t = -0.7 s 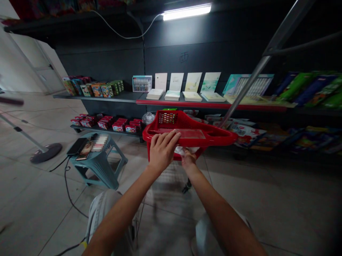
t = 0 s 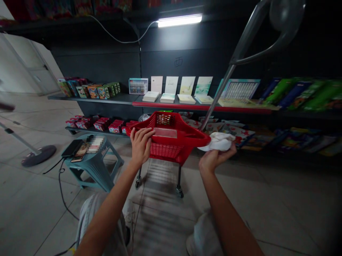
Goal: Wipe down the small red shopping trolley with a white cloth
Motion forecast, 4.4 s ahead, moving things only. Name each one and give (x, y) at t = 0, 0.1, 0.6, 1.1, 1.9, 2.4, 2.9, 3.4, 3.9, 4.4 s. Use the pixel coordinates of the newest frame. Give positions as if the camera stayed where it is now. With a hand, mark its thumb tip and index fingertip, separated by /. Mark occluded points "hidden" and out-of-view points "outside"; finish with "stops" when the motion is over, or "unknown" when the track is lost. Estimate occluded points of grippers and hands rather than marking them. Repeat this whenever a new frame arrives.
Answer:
small red shopping trolley: (167, 140) (166, 139) (157, 138) (153, 135) (157, 137) (159, 137) (160, 139) (162, 140) (160, 138) (162, 137)
white cloth: (218, 142) (220, 139) (176, 139) (157, 145) (154, 141) (160, 139) (175, 138) (193, 140) (200, 145) (166, 140)
left hand: (150, 139)/(155, 132) (148, 138)/(153, 132) (138, 134)/(142, 129) (142, 139)/(144, 142) (120, 135)/(123, 138) (161, 151)/(164, 142) (155, 147)/(157, 139) (153, 143)/(153, 137) (148, 138)/(148, 134) (152, 140)/(151, 136)
right hand: (216, 144)/(229, 140) (217, 143)/(230, 136) (182, 141)/(175, 131) (164, 151)/(159, 139) (160, 145)/(154, 137) (165, 145)/(161, 137) (181, 143)/(177, 136) (197, 144)/(195, 137) (204, 147)/(203, 140) (169, 149)/(167, 140)

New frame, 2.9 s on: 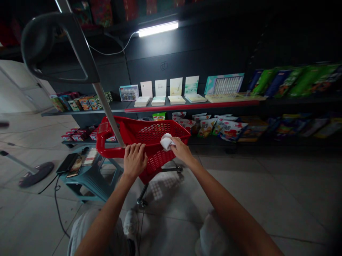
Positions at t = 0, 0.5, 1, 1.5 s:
white cloth: (167, 142) (185, 141) (192, 145) (157, 145)
left hand: (145, 153)/(147, 145) (144, 150)/(143, 143) (138, 145)/(138, 141) (142, 147)/(142, 142)
right hand: (172, 145)/(168, 139) (189, 144)/(186, 137) (196, 146)/(194, 140) (161, 153)/(157, 144)

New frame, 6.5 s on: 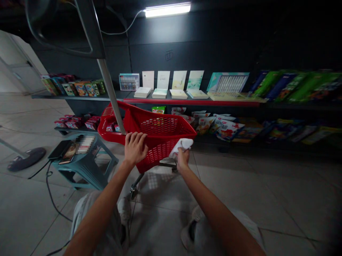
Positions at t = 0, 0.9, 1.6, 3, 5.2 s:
small red shopping trolley: (152, 139) (151, 141) (147, 138) (141, 135) (143, 133)
white cloth: hidden (189, 136) (181, 141) (175, 139) (161, 162)
left hand: (146, 144)/(147, 135) (132, 142)/(135, 135) (145, 150)/(144, 135) (150, 153)/(151, 149) (151, 160)/(152, 151)

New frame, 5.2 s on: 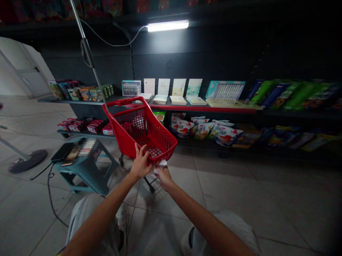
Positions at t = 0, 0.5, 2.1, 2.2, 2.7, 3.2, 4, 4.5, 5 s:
small red shopping trolley: (143, 137) (141, 135) (139, 137) (139, 138) (140, 141) (145, 146) (158, 153) (157, 157) (156, 159)
white cloth: (160, 166) (159, 166) (180, 146) (178, 142) (170, 144) (170, 143) (179, 143) (181, 148) (183, 131)
left hand: (151, 163)/(152, 155) (151, 163)/(151, 155) (148, 169)/(150, 160) (148, 169)/(149, 161) (144, 173)/(144, 165) (140, 177)/(140, 172) (131, 159)/(134, 159) (139, 150)/(139, 142) (136, 155)/(137, 144)
right hand: (155, 166)/(156, 162) (154, 167)/(153, 161) (176, 145)/(179, 141) (174, 145)/(178, 139) (169, 148)/(170, 141) (170, 148)/(171, 139) (179, 146)/(183, 138) (177, 155)/(184, 141) (179, 140)/(185, 126)

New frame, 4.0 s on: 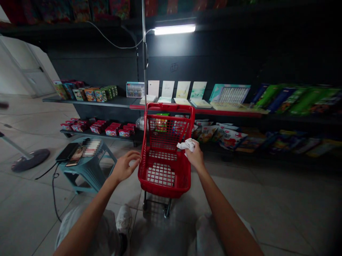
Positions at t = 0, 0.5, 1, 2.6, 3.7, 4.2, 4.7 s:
small red shopping trolley: (164, 155) (164, 159) (163, 161) (160, 154) (157, 156) stops
white cloth: (186, 145) (188, 150) (190, 134) (191, 154) hidden hidden (178, 188)
left hand: (139, 161)/(142, 160) (147, 152)/(146, 143) (143, 157)/(144, 146) (142, 149)/(142, 138) (138, 150)/(138, 140) stops
right hand: (186, 148)/(190, 140) (184, 158)/(191, 144) (186, 142)/(192, 128) (188, 153)/(184, 156) unknown

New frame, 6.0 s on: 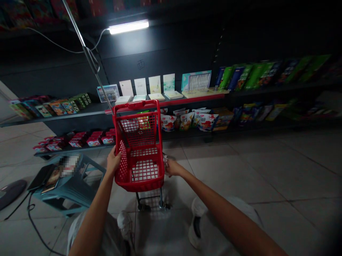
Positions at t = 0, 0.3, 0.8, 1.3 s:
white cloth: hidden (167, 176) (174, 155) (146, 134)
left hand: (121, 152)/(119, 144) (120, 153)/(118, 145) (124, 153)/(121, 146) (126, 147)/(121, 138)

